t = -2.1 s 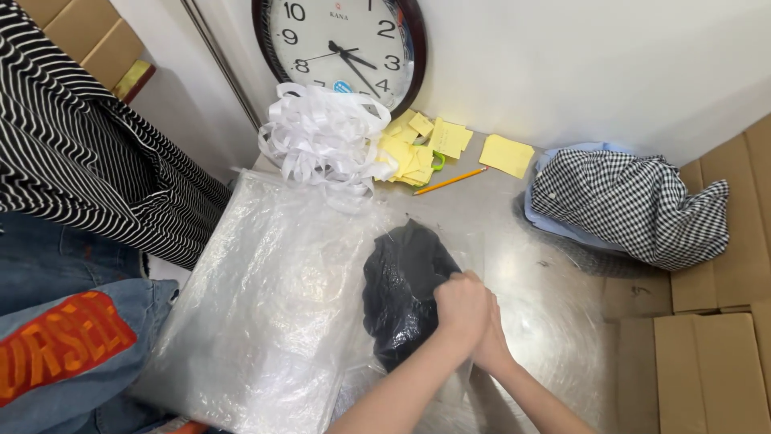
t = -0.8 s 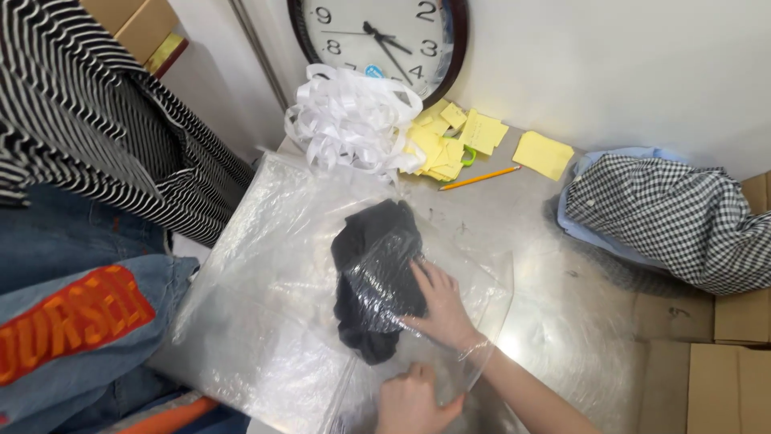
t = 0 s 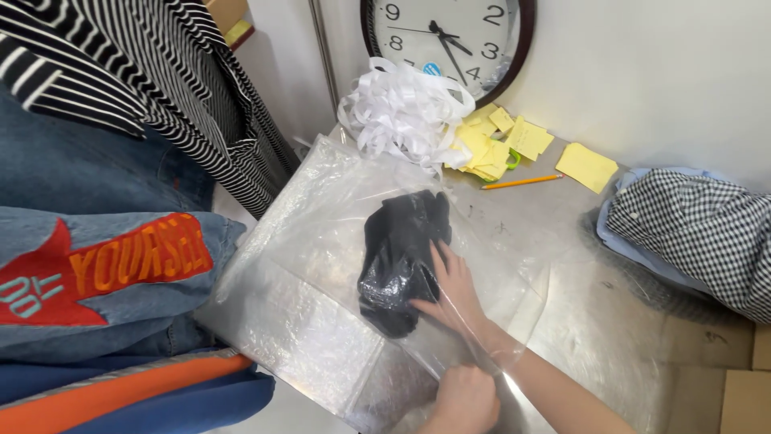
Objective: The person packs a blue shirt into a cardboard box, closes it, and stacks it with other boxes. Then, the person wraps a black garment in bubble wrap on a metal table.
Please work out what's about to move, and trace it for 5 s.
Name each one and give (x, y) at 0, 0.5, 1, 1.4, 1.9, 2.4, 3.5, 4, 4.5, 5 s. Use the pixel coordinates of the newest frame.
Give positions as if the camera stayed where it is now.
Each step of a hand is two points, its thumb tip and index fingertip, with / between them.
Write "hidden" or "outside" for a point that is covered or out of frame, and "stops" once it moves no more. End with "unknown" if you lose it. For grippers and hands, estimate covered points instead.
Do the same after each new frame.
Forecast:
black garment: (404, 260) (346, 221) (352, 217) (360, 223) (360, 225) (359, 227) (359, 227) (354, 232) (425, 267) (463, 282)
clear plastic bag: (416, 271) (403, 269) (413, 266) (416, 267) (410, 265) (410, 257) (402, 266) (400, 265) (493, 301) (455, 275)
left hand: (491, 396)/(481, 396) (467, 382)/(465, 389) (411, 297)/(411, 294) (385, 239)/(374, 207) (389, 240)/(375, 210) (417, 262)/(406, 230) (441, 371)/(442, 319) (431, 365)/(446, 350) (487, 412)/(481, 412) (399, 310)/(417, 327)
right hand: (407, 300)/(432, 243) (344, 256)/(370, 199) (524, 263)/(486, 269) (519, 293)/(512, 303) (527, 273)/(560, 262) (479, 246)/(501, 218) (507, 252)/(548, 230) (518, 267)/(515, 275) (636, 322)/(631, 313) (539, 208)/(520, 209)

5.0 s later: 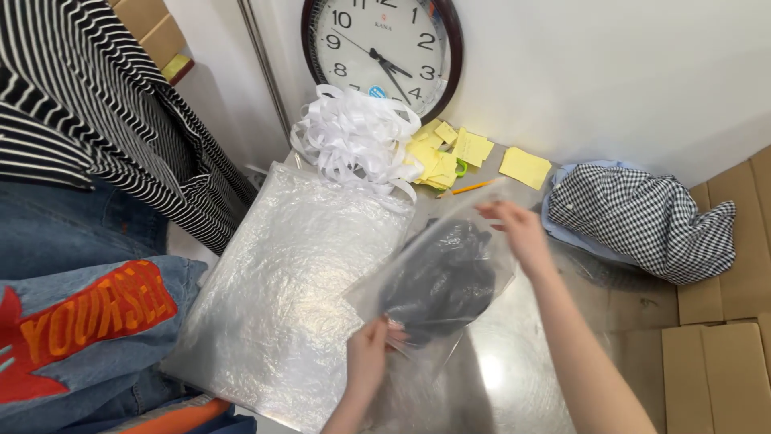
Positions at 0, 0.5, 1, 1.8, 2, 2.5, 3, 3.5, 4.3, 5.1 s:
clear plastic bag: (431, 275) (431, 278) (438, 269) (438, 276) (441, 273) (444, 274) (449, 273) (444, 270) (444, 278) (445, 278)
left hand: (384, 316)/(403, 330) (371, 300)/(376, 328) (439, 282)/(415, 249) (436, 280)/(415, 252) (437, 281)/(415, 253) (437, 281)/(413, 252) (436, 282)/(413, 252) (437, 283)/(414, 252) (451, 374)/(432, 313) (401, 350)/(418, 329)
right hand: (496, 204)/(480, 207) (433, 240)/(433, 215) (434, 235)/(430, 214) (429, 238)/(428, 216) (473, 229)/(465, 213) (504, 248)/(503, 254) (518, 239)/(532, 235) (446, 251)/(451, 223) (522, 296)/(498, 255) (525, 266)/(518, 262)

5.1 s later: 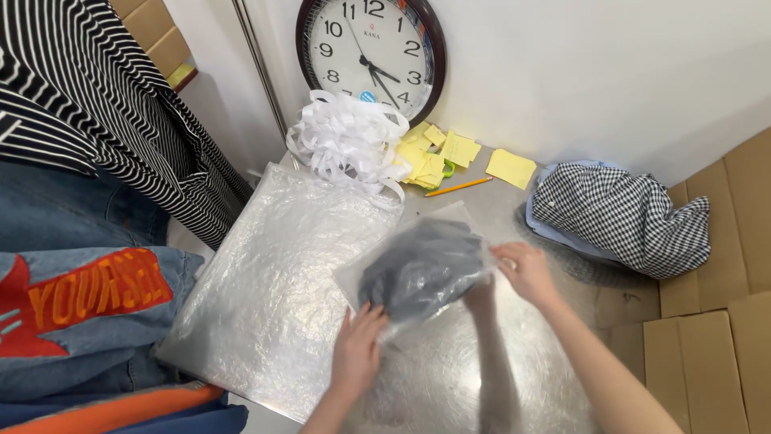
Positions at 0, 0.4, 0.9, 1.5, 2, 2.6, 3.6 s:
black garment: (422, 269) (460, 323) (455, 322) (454, 316) (454, 320) (452, 339) (284, 262)
clear plastic bag: (418, 271) (460, 320) (453, 321) (453, 314) (452, 318) (451, 336) (285, 260)
left hand: (374, 338)/(390, 318) (381, 265)/(380, 267) (444, 306)/(435, 273) (448, 309)/(442, 277) (435, 300)/(422, 272) (385, 308)/(383, 323) (289, 249)/(262, 225)
right hand: (495, 260)/(489, 257) (541, 267)/(538, 273) (466, 301)/(486, 267) (457, 302)/(473, 274) (472, 303)/(481, 281) (515, 333)/(522, 351) (341, 270)/(369, 237)

